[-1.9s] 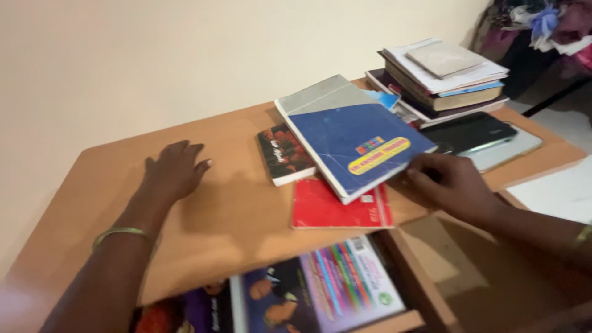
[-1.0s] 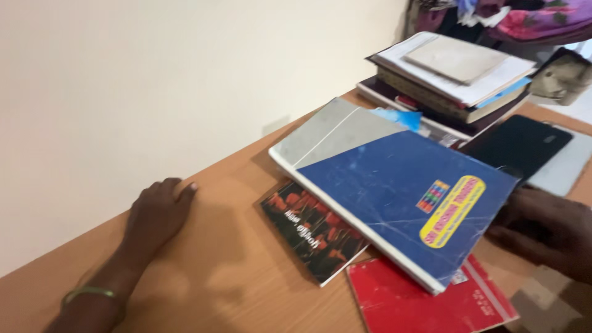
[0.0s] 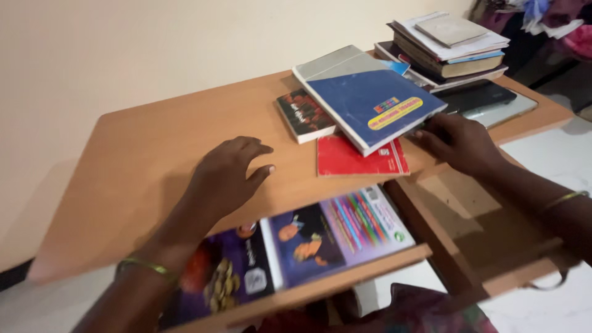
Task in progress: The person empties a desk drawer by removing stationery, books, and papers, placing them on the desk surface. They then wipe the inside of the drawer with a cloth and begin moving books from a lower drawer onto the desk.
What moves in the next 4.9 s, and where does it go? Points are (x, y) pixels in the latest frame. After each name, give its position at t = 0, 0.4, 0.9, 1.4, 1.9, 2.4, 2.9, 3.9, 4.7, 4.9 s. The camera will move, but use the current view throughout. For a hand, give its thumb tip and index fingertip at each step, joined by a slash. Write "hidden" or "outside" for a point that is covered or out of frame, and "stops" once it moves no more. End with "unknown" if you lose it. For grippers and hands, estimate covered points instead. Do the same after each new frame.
lavender book with couple photo and colored stripes: (339, 233) (339, 233) (339, 233) (339, 233) (378, 220) (382, 212) (382, 214) (399, 241) (418, 228) (469, 182)
shallow wooden sliding tray: (287, 259) (287, 259) (287, 259) (287, 259) (287, 259) (287, 259) (287, 259) (339, 273) (328, 272) (328, 272)
left hand: (268, 171)/(264, 151) (258, 170)/(251, 155) (272, 165)/(263, 162) (265, 163)/(261, 155) (262, 167)/(259, 157) (261, 168)/(259, 158) (260, 167)/(259, 156) (261, 163)/(258, 153) (258, 158)/(257, 150) (260, 157)/(258, 149)
right hand: (418, 138)/(432, 139) (365, 236)/(354, 222) (329, 231)/(327, 201) (375, 204)/(376, 160) (384, 194)/(389, 171) (386, 179)/(393, 156) (398, 174)/(399, 155) (430, 202)/(431, 189) (473, 190)/(470, 172) (553, 153)/(543, 135)

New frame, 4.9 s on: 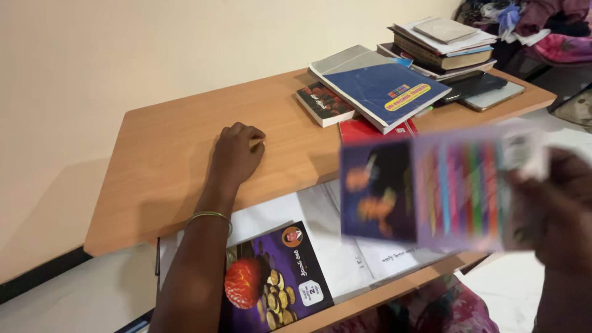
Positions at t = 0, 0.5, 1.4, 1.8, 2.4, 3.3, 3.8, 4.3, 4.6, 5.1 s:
lavender book with couple photo and colored stripes: (439, 190) (397, 91) (367, 111) stops
purple book with brain and coins cover: (268, 282) (268, 282) (268, 282) (259, 277) (289, 266) (263, 140) (268, 146) (263, 147) stops
left hand: (261, 145)/(260, 138) (259, 144)/(259, 137) (259, 145)/(258, 138) (262, 145)/(261, 139) (264, 146)/(263, 139) (221, 109)/(229, 114) (256, 123)/(250, 121) (284, 171)/(278, 152) (313, 267)/(301, 203) (321, 273)/(318, 206)
right hand: (514, 173)/(510, 157) (442, 111)/(435, 101) (282, 242)/(284, 226) (279, 240)/(294, 241) (335, 220)/(331, 196) (258, 180)/(249, 161) (359, 225)/(349, 203) (365, 240)/(357, 224) stops

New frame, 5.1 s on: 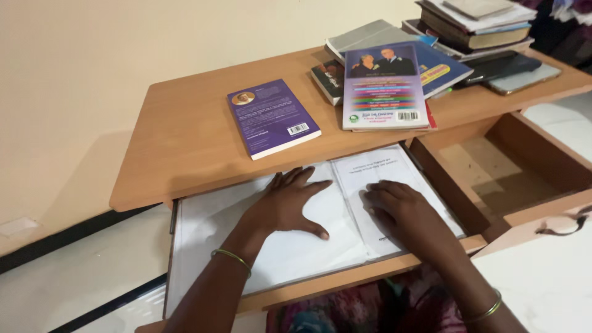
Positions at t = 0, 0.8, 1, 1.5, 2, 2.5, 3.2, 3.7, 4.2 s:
blank white paper sheet: (273, 236) (273, 236) (273, 236) (273, 232) (284, 222) (302, 218) (432, 153) (416, 19) (301, 92)
left hand: (324, 242)/(328, 180) (339, 217)/(344, 206) (344, 220)/(344, 193) (338, 236)/(335, 176) (354, 232)/(362, 209) (369, 202)/(367, 178) (349, 174)/(336, 136) (351, 183)/(343, 152) (358, 203)/(360, 179)
right hand: (370, 212)/(366, 196) (376, 210)/(369, 191) (372, 210)/(367, 191) (370, 212)/(368, 193) (375, 223)/(362, 197) (391, 214)/(385, 202) (518, 99)/(523, 105) (497, 13)/(490, 25) (364, 89)/(368, 102)

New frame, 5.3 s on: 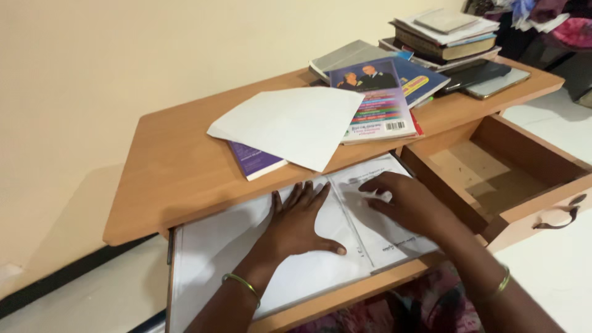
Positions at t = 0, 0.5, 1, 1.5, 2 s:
white paper sheet with printed underside: (268, 254) (266, 252) (320, 235) (401, 196) (342, 90)
left hand: (344, 258)/(323, 184) (340, 232)/(340, 215) (355, 220)/(350, 183) (332, 195)/(330, 182) (337, 210)/(337, 195)
right hand: (371, 202)/(368, 190) (373, 220)/(369, 211) (376, 211)/(372, 209) (475, 125)/(473, 125) outside

